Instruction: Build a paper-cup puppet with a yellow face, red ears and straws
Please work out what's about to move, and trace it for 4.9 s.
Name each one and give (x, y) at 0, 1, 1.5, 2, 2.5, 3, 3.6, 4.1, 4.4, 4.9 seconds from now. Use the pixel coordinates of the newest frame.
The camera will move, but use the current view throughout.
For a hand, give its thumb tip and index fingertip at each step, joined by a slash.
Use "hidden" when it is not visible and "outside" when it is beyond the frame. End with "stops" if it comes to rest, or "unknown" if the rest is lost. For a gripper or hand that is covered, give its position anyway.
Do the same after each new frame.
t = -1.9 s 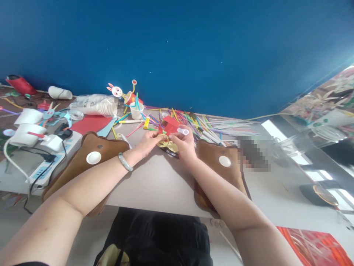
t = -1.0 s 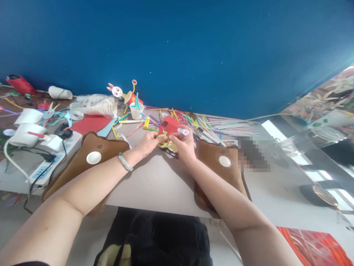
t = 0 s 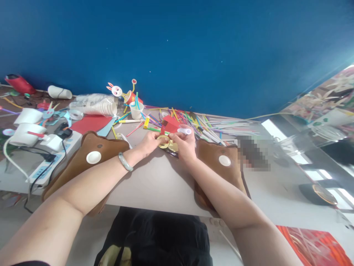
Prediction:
white glue pen: (184, 131) (182, 131) (182, 132) (182, 132) (181, 132) (180, 132) (180, 133) (178, 133) (176, 134) (181, 132)
left hand: (174, 140)/(169, 141) (170, 136)/(166, 139) (168, 135)/(167, 137) (168, 135)/(165, 138) (168, 137)/(166, 137) (168, 136)/(167, 135) (167, 134)/(165, 136) (164, 127)/(166, 135) (166, 133)/(165, 134) (164, 128)/(163, 134)
right hand: (171, 133)/(181, 127) (169, 135)/(179, 127) (170, 135)/(179, 127) (168, 137)/(178, 128) (168, 138)/(176, 128) (167, 139)/(175, 129) (168, 138)/(176, 129) (166, 140)/(174, 129) (164, 143)/(171, 131) (169, 138)/(176, 129)

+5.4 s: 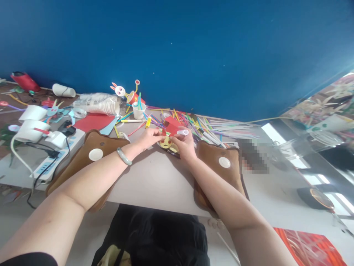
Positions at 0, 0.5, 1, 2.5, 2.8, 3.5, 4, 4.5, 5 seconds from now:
white glue pen: (183, 132) (182, 132) (183, 132) (178, 134) (173, 135) (171, 136) (170, 136) (157, 127) (144, 126)
left hand: (168, 137)/(163, 140) (165, 138)/(162, 141) (162, 134)/(161, 134) (160, 136)/(157, 132) (163, 138)/(160, 133) (165, 140)/(164, 135) (166, 138)/(166, 137) (155, 129)/(152, 129) (147, 131)/(149, 128)
right hand: (171, 137)/(179, 128) (169, 137)/(177, 129) (171, 138)/(179, 130) (183, 130)/(178, 130) (179, 130)/(178, 133) (176, 131)/(176, 134) (176, 131)/(174, 134) (185, 127)/(185, 127) (170, 141)/(169, 137)

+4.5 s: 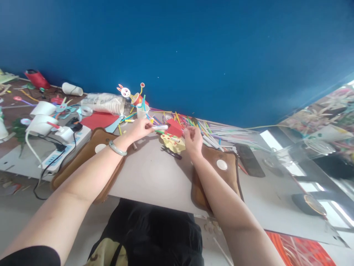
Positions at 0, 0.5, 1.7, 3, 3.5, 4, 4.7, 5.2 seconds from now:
white glue pen: (159, 127) (147, 126) stops
left hand: (157, 130)/(154, 130) (150, 131)/(151, 129) (168, 140)/(164, 140) (168, 133)/(165, 138) (166, 135)/(161, 138) (167, 133)/(162, 137) (167, 133)/(162, 138) (165, 134)/(160, 138)
right hand: (185, 129)/(185, 130) (170, 142)/(169, 139) (171, 135)/(173, 139) (170, 138)/(174, 142) stops

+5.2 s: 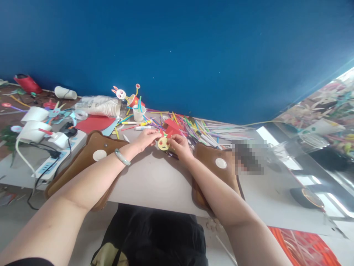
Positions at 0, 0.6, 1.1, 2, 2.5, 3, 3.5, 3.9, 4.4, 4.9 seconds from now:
left hand: (163, 135)/(158, 139) (162, 135)/(157, 138) (163, 136)/(162, 138) (163, 137)/(165, 138) (167, 134)/(163, 139) (166, 135)/(160, 140) stops

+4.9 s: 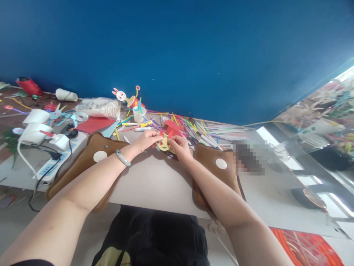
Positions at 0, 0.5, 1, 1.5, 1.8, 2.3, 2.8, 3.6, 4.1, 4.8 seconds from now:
yellow paper face with red ears: (164, 143) (157, 133) (156, 129) (156, 132) (163, 143) (164, 144) (165, 147) (166, 148) (166, 148) (165, 144)
small black scissors: (170, 154) (170, 154) (166, 156) (180, 139) (177, 129) (173, 132) (167, 136) (167, 137) (167, 137) (173, 134)
left hand: (163, 137)/(159, 142) (155, 129)/(152, 133) (154, 125)/(151, 128) (154, 127)/(149, 131) (161, 137)/(156, 140) (163, 139)/(157, 141) (163, 141)/(160, 142) (166, 141)/(162, 143) (166, 141)/(162, 143) (164, 139)/(158, 142)
right hand: (168, 139)/(169, 143) (172, 146)/(176, 149) (175, 162)/(174, 158) (173, 143)/(175, 147) (178, 131)/(178, 140) (178, 132)/(177, 141) (169, 137)/(172, 144) (169, 137)/(172, 145) (169, 137)/(174, 145) (176, 132)/(177, 142)

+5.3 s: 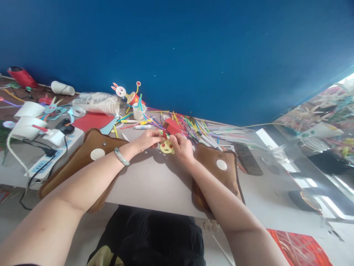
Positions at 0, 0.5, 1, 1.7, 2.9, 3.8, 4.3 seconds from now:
small black scissors: (169, 136) (167, 135) (167, 135) (167, 135) (167, 135) (184, 130) (177, 132)
right hand: (170, 135)/(175, 145) (169, 136)/(173, 144) (169, 136)/(172, 144) (169, 136)/(171, 143) (170, 136)/(171, 144) (179, 128)/(180, 136) (170, 135)/(172, 142)

